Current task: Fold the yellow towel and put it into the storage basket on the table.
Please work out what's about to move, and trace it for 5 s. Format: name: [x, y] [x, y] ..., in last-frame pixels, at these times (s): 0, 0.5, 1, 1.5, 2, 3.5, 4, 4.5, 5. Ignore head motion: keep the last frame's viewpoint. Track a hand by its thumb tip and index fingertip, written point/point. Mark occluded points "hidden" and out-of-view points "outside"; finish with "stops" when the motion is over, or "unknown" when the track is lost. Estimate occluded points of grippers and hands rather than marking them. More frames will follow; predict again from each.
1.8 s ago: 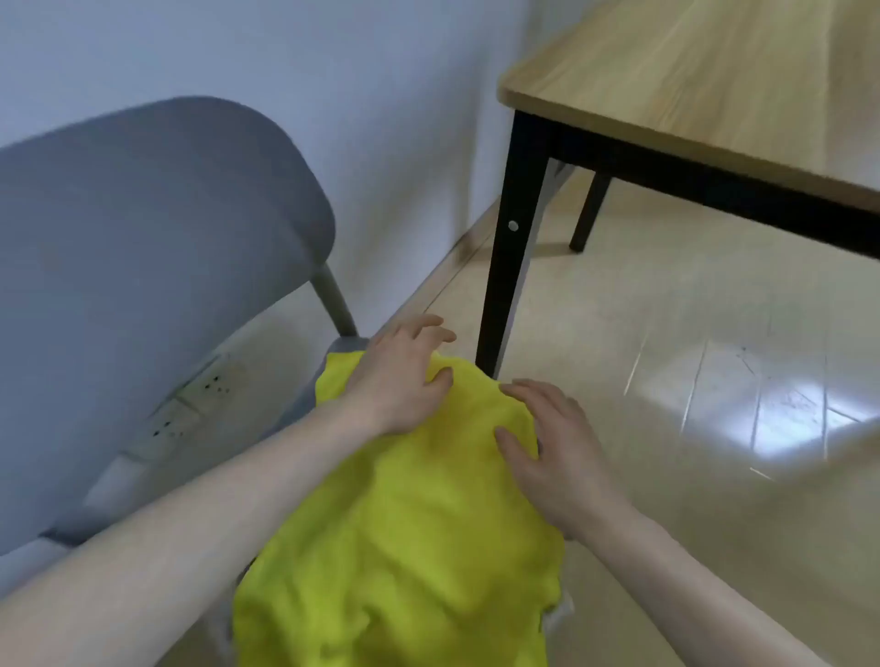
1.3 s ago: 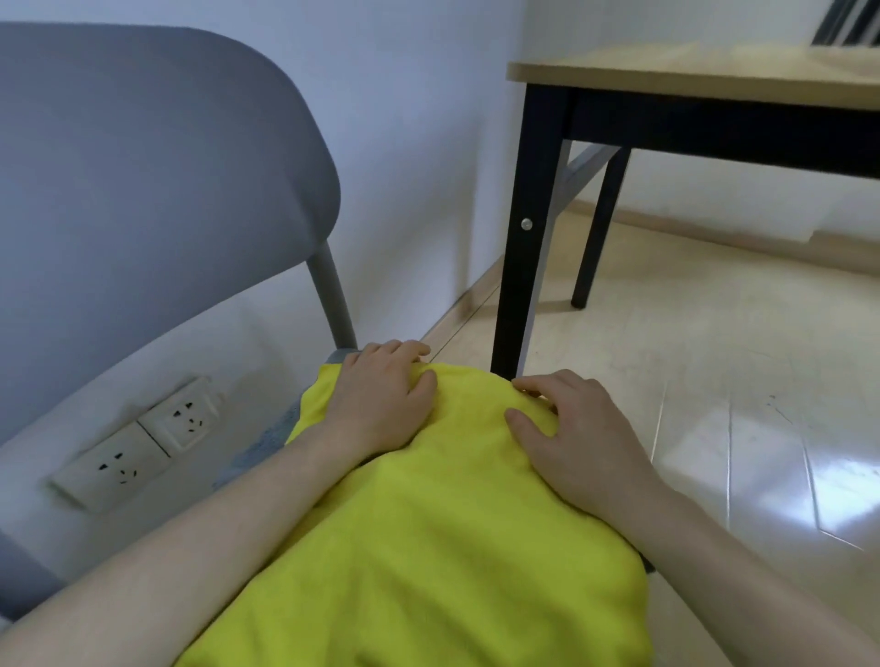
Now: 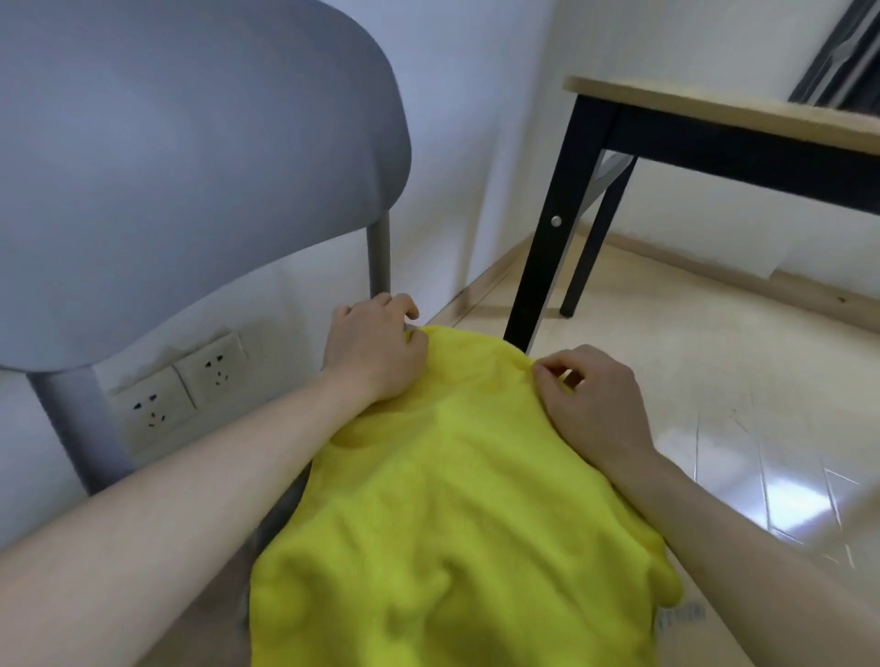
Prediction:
yellow towel: [454, 495] [444, 521] [499, 645] hidden hidden hidden [519, 508] [492, 517] [522, 550]
left hand: [416, 323]/[416, 314] [394, 324]/[395, 325] [429, 147]/[434, 158] unknown
right hand: [540, 368]/[536, 373] [541, 366]/[535, 372] [637, 275]/[622, 281] outside outside [872, 502]/[823, 458] [616, 343]/[620, 341] [619, 408]/[631, 375] [617, 478]/[632, 457]

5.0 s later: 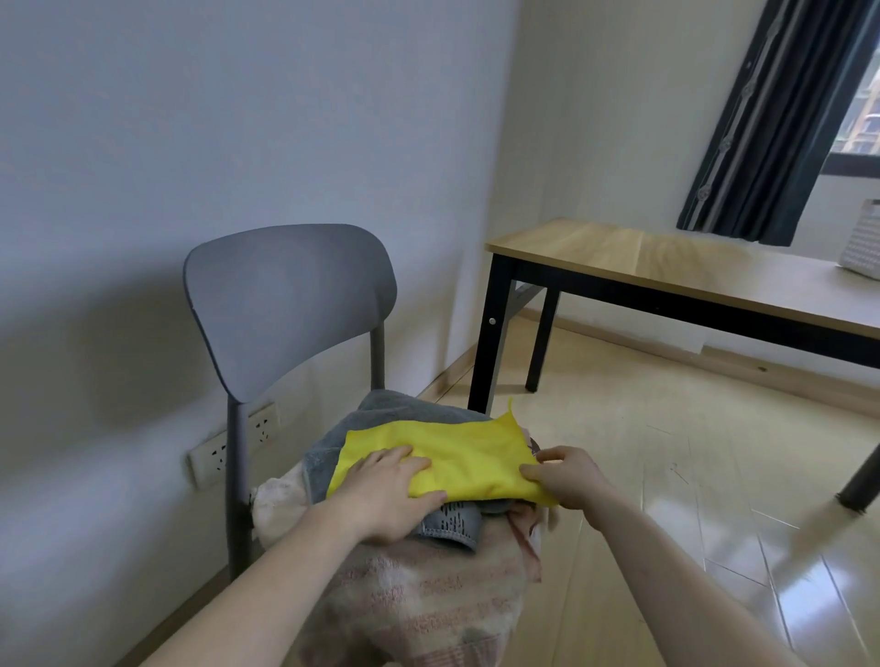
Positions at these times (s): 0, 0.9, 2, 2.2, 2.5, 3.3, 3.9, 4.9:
yellow towel: [447, 458] [480, 499] [407, 527] [414, 505] [416, 505] [425, 504] [424, 514] [433, 550]
left hand: [445, 491]/[430, 453] [450, 570]/[472, 528] [350, 451]/[374, 461] [372, 440]/[371, 466] [376, 457]/[369, 456] [406, 462]/[388, 445] [393, 470]/[390, 461] [385, 571]/[395, 563]
right hand: [521, 465]/[537, 459] [557, 472]/[562, 479] [378, 477]/[387, 467] [368, 518]/[371, 498] [440, 482]/[452, 452] [451, 457]/[450, 442] [468, 451]/[465, 446] [466, 559]/[473, 558]

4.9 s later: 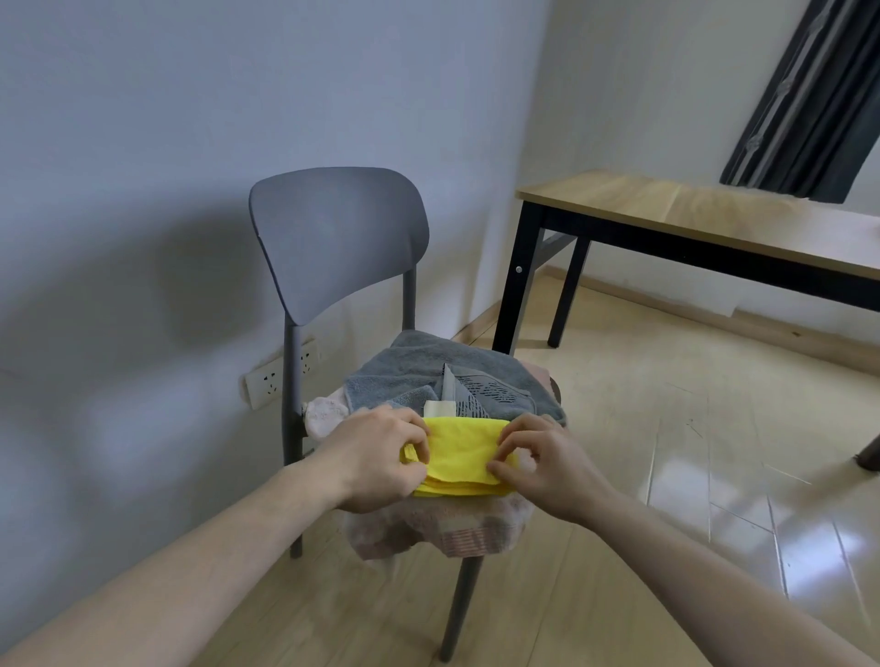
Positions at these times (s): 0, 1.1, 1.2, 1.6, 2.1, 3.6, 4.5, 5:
yellow towel: [461, 454] [458, 460] [459, 459] [455, 461] [467, 444] outside outside outside
left hand: [421, 463]/[428, 461] [448, 473]/[425, 403] [445, 470]/[419, 400] [439, 463]/[402, 398] [444, 437]/[438, 430] outside outside outside
right hand: [488, 464]/[494, 464] [481, 465]/[499, 405] [483, 469]/[500, 413] [484, 472]/[503, 415] [492, 451]/[508, 427] outside/[874, 20] outside outside

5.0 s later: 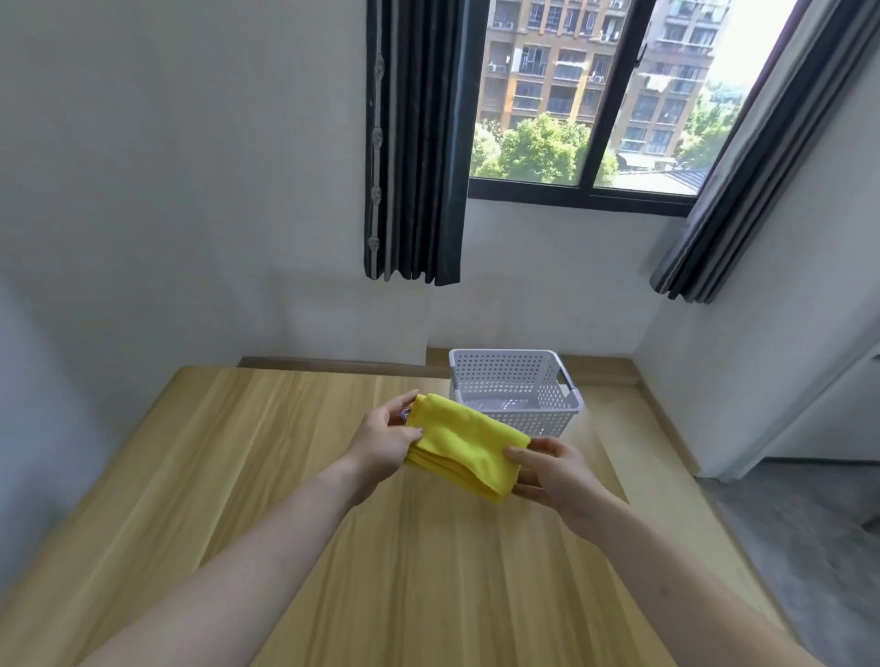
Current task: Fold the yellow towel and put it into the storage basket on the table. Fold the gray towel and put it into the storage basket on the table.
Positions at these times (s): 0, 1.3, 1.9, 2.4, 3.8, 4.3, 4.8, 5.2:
yellow towel: [465, 444] [525, 376] [517, 403] [531, 394] hidden hidden hidden hidden
left hand: [417, 432]/[419, 396] [509, 356]/[511, 351] [506, 406]/[499, 400] [505, 385]/[496, 377] outside unknown
right hand: [503, 450]/[511, 445] [535, 388]/[546, 386] [540, 409]/[534, 415] [546, 394]/[540, 403] outside outside outside outside

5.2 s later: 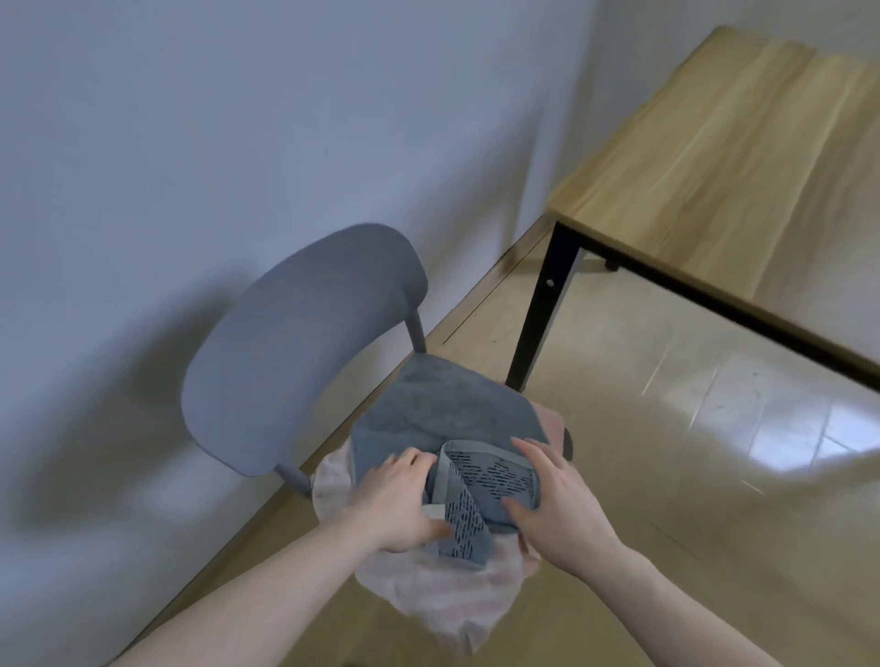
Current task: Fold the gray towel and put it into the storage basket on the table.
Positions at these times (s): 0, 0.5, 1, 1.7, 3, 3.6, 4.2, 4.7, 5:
gray towel: [447, 447] [443, 439] [445, 431] [457, 434] [484, 531] [461, 545] [460, 495] [464, 510] [478, 529]
left hand: [462, 525]/[437, 456] [427, 463]/[424, 462] [428, 444]/[435, 452] [443, 490]/[431, 472] outside [400, 627]/[381, 606] [382, 520]/[362, 493] [374, 542]/[388, 545] [388, 592]/[393, 594]
right hand: [504, 496]/[513, 434] [466, 474]/[478, 456] [477, 463]/[484, 463] [500, 463]/[494, 455] outside/[617, 655] [493, 654]/[504, 636] [494, 522]/[511, 510] [535, 539]/[531, 544] [554, 593]/[559, 592]

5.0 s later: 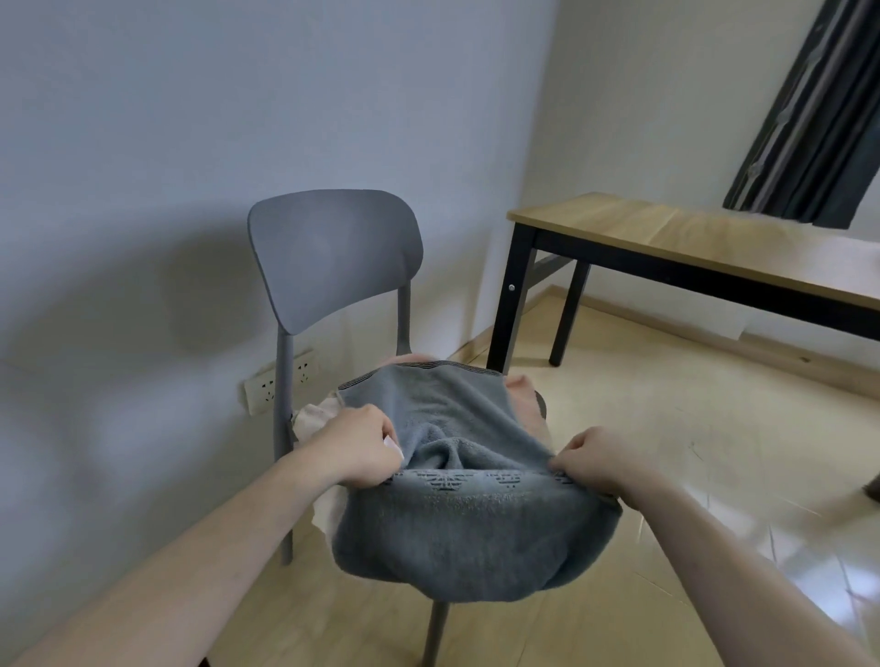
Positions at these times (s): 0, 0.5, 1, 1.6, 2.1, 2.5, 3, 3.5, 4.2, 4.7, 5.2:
gray towel: [465, 488] [464, 467] [447, 448] [439, 439] [437, 451] [435, 453] [435, 447] [434, 437] [432, 443] [434, 458] [433, 461]
left hand: [387, 449]/[388, 464] [362, 404]/[379, 376] [353, 350]/[354, 344] [351, 344]/[344, 365] [353, 353]/[358, 358] [355, 366]/[350, 381] [357, 373]/[355, 374] [353, 362]/[356, 361] [331, 362]/[347, 350] [333, 453]/[353, 453] [338, 500]/[343, 502]
right hand: [556, 464]/[560, 475] [549, 378]/[557, 374] [538, 346]/[545, 337] [502, 346]/[505, 340] [498, 360]/[498, 356] [488, 366]/[489, 362] [490, 367]/[482, 363] [509, 355]/[504, 352] [547, 396]/[543, 389] [560, 481]/[554, 479] [536, 518]/[530, 512]

